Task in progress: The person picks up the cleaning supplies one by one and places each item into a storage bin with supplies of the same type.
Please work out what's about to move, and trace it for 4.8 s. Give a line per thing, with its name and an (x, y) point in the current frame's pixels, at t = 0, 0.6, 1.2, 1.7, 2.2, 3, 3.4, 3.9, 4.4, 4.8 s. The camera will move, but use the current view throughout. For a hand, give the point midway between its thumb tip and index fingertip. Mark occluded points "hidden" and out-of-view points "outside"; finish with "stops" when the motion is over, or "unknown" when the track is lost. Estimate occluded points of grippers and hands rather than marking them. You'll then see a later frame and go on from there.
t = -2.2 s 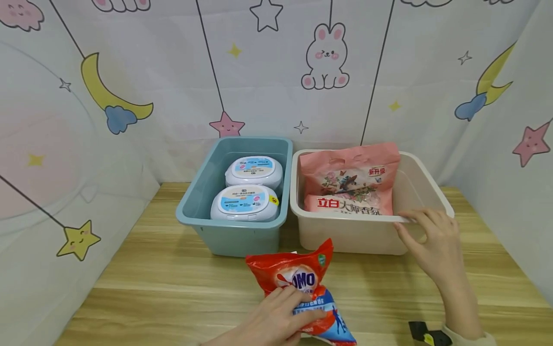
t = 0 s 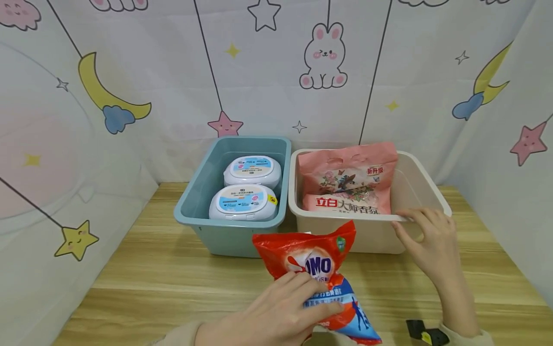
red and blue OMO detergent bag: (316, 286) (320, 282) (322, 273) (325, 260) (325, 239) (327, 216) (328, 204) (331, 189) (331, 171) (336, 172)
left hand: (330, 318) (333, 314) (333, 305) (333, 294) (333, 271) (333, 249) (332, 235) (336, 215) (340, 194) (345, 191)

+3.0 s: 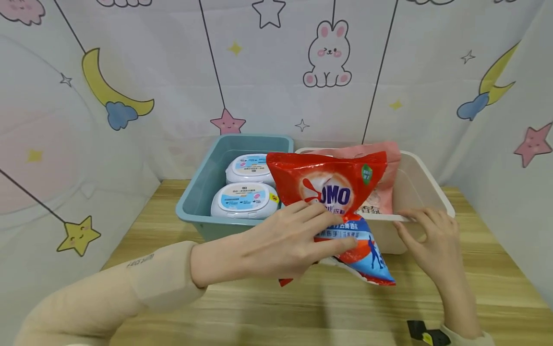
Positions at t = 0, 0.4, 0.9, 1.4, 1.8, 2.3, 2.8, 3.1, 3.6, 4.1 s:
red and blue OMO detergent bag: (331, 215) (332, 203) (335, 188) (335, 169) (340, 171) (342, 169) (340, 176) (340, 177) (336, 180) (331, 184)
left hand: (336, 248) (335, 234) (339, 214) (344, 193) (348, 190) (350, 184) (350, 189) (348, 192) (344, 195) (339, 205)

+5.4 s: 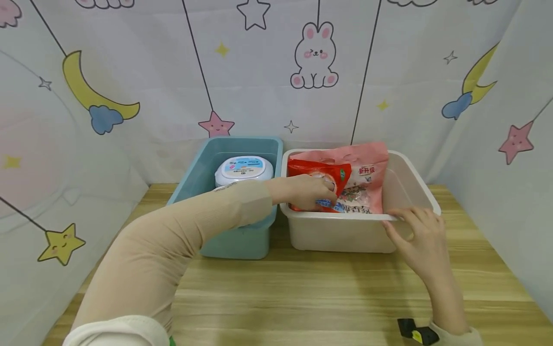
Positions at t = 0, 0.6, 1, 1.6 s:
right hand: (379, 219) (382, 217) (388, 213) (375, 201)

